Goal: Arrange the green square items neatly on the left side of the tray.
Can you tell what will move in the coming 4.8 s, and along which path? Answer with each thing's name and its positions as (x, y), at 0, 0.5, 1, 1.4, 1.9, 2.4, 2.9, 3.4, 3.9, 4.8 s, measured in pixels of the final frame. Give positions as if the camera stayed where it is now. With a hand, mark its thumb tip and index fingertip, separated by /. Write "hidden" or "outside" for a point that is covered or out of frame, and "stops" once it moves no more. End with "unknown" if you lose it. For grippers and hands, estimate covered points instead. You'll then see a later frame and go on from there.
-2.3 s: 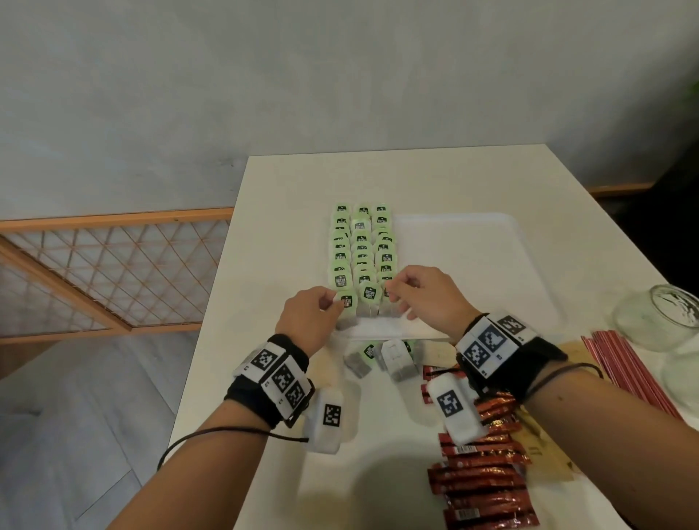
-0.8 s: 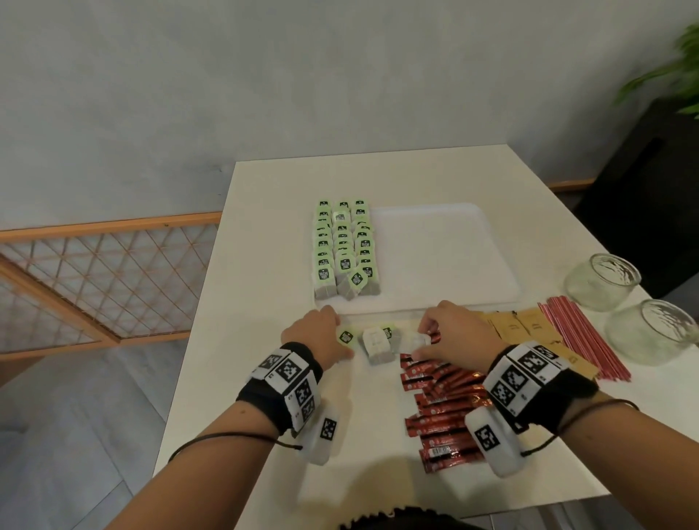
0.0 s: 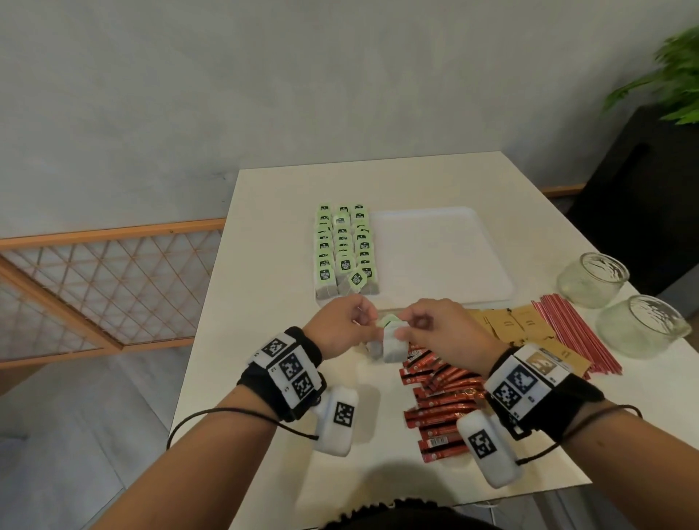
green-tagged tea bag: hidden hidden (372, 336) (372, 336) (372, 336) (379, 337) (374, 317) (372, 285) (366, 278) hidden
small bunch of green-tagged tea bags: (392, 338) (399, 342) (402, 335) (405, 328) (381, 302) (346, 321) (328, 314) (325, 306) (339, 299) (347, 289)
left hand: (384, 333)/(373, 321) (383, 328)/(372, 330) (354, 275)/(369, 261) (347, 264)/(337, 269) (399, 309)/(386, 285) (352, 312)/(348, 324) (331, 302)/(331, 314) (329, 289)/(327, 298) (337, 283)/(341, 286) (355, 279)/(362, 287)
right hand: (396, 330)/(394, 318) (404, 336)/(391, 314) (403, 320)/(404, 325) (403, 308)/(403, 314) (384, 292)/(382, 292) (386, 347)/(380, 323) (382, 328)/(384, 315) (377, 278)/(380, 280) (363, 265)/(362, 264) (363, 276)/(354, 279)

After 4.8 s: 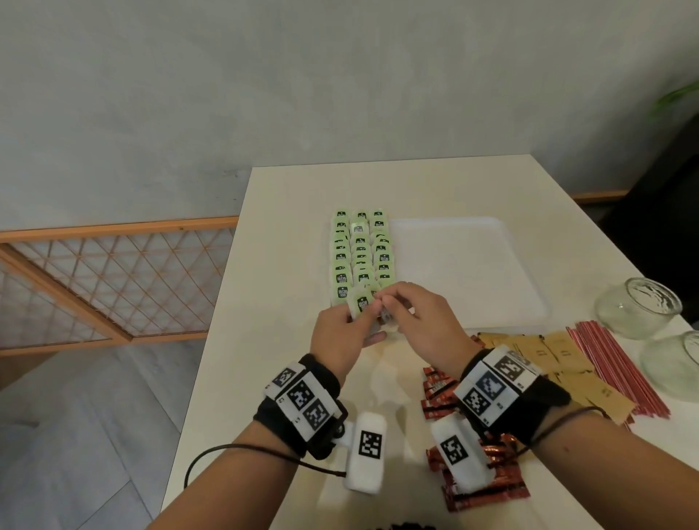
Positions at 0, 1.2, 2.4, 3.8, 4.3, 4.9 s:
small bunch of green-tagged tea bags: (364, 303) (336, 298) (306, 299) (350, 310) (342, 305) (367, 308)
green-tagged tea bag: hidden (364, 305) (344, 310) (381, 310) (368, 310) (391, 301)
left hand: (377, 302)/(384, 310) (336, 308)/(349, 296) (302, 295)/(314, 292) (352, 301)/(346, 280) (344, 299)/(335, 294) (361, 311)/(364, 302)
right hand: (386, 299)/(376, 301) (365, 286)/(369, 276) (348, 299)/(354, 297) (383, 304)/(390, 308) (370, 311)/(375, 305) (405, 299)/(410, 291)

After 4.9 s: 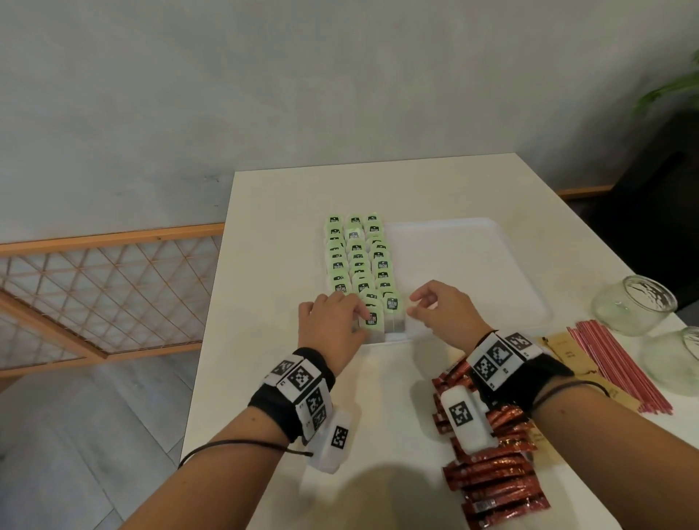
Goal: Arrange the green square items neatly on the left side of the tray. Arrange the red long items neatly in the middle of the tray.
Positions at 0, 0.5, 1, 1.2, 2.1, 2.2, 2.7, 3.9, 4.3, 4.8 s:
red Nescafe stick: hidden hidden hidden hidden hidden hidden hidden (458, 279) (426, 251) (409, 235)
red Nescafe stick: hidden hidden hidden hidden hidden hidden hidden (423, 268) (394, 238) (363, 220)
pile of red Nescafe sticks: (490, 451) (490, 451) (490, 451) (490, 451) (465, 388) (460, 384) (458, 392) (455, 400) stops
left hand: (364, 323)/(367, 314) (381, 326)/(373, 316) (442, 348)/(434, 331) (490, 419)/(480, 406) (508, 458)/(494, 418) (505, 450)/(488, 415) (508, 406)/(496, 389) (459, 279)/(444, 285) (420, 247)/(412, 252) (367, 218)/(371, 225)
right hand: (407, 308)/(412, 299) (402, 318)/(416, 319) (453, 329)/(456, 318) (508, 393)/(505, 381) (527, 472)/(513, 433) (521, 449)/(513, 432) (527, 381)/(535, 407) (485, 275)/(481, 260) (442, 247)/(442, 250) (426, 231)/(430, 235)

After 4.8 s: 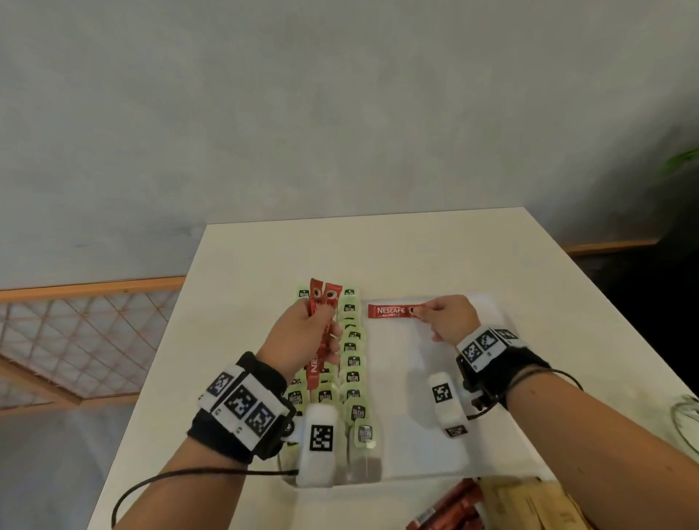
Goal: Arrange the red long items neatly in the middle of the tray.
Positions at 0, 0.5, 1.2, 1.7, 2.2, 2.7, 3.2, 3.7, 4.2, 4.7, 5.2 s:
red Nescafe stick: (329, 308) (346, 320) (412, 362) (410, 343) (398, 328) (390, 315) stops
red Nescafe stick: (316, 311) (323, 315) (363, 346) (347, 329) (337, 329) (339, 325) (407, 353) (450, 374) (423, 362) (401, 343) (390, 323)
red Nescafe stick: hidden hidden hidden hidden hidden (318, 317) (367, 346) (376, 360) (352, 342) (322, 363) (322, 356)
left hand: (332, 307)/(337, 317) (345, 316)/(345, 320) (396, 355)/(393, 352) (374, 332)/(378, 336) (330, 311)/(342, 323) (340, 309)/(345, 314) (407, 350)/(398, 353) (422, 371)/(415, 378) (386, 350)/(385, 354) (333, 325)/(346, 333) (334, 335)/(336, 350)
right hand: (414, 310)/(418, 315) (403, 300)/(421, 293) (433, 355)/(430, 352) (440, 336)/(439, 337) (416, 325)/(425, 324) (408, 312)/(425, 312) (435, 320)/(419, 341) (434, 374)/(431, 374) (455, 353)/(450, 357) (423, 339)/(428, 343) (404, 320)/(416, 326)

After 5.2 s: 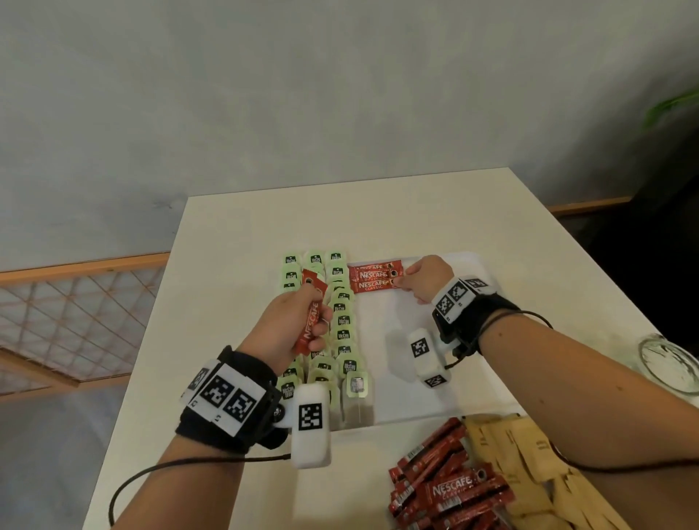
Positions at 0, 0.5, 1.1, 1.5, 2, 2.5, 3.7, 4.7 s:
red Nescafe stick: (311, 314) (375, 331) (418, 344) (411, 355) (399, 317) (380, 298) stops
red Nescafe stick: hidden (357, 314) (372, 334) (383, 336) (341, 293) (323, 290) (395, 348) (399, 319)
left hand: (323, 295)/(325, 308) (382, 317)/(386, 316) (391, 332)/(391, 360) (401, 339)/(396, 357) (332, 293)/(346, 308) (312, 296)/(324, 303) (388, 355)/(378, 335) (340, 305)/(345, 306)
right hand: (391, 281)/(403, 286) (415, 281)/(412, 298) (461, 321)/(453, 326) (408, 352)/(408, 350) (424, 313)/(420, 314) (396, 292)/(411, 288) (422, 346)/(424, 325) (429, 314)/(426, 318)

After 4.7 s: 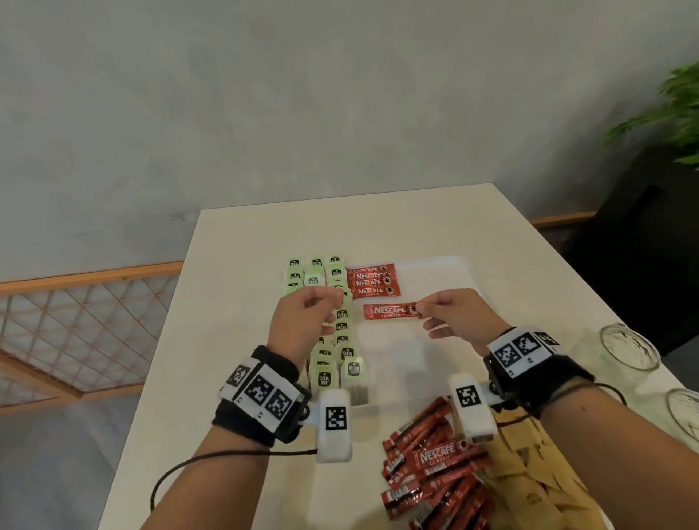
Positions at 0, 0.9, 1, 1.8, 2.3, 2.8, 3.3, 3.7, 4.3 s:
red Nescafe stick: (391, 311) (378, 299) stops
red Nescafe stick: outside outside outside outside (487, 525) (486, 421) (433, 380) (420, 366) (393, 316)
small bunch of red Nescafe sticks: hidden hidden hidden outside (455, 510) (453, 467) (407, 404) (391, 372) (338, 297)
left hand: (339, 296)/(343, 297) (334, 292)/(341, 288) (346, 299)/(351, 295) outside/(433, 486) (450, 513)/(441, 479) (439, 490)/(436, 483) (444, 430)/(431, 441) (419, 392)/(404, 410) (361, 306)/(355, 317)
right hand: (418, 307)/(416, 311) (393, 291)/(409, 292) (398, 295)/(414, 297) outside outside (509, 498)/(502, 506) (465, 422)/(462, 437) (427, 389)/(425, 395) (425, 317)/(427, 322)

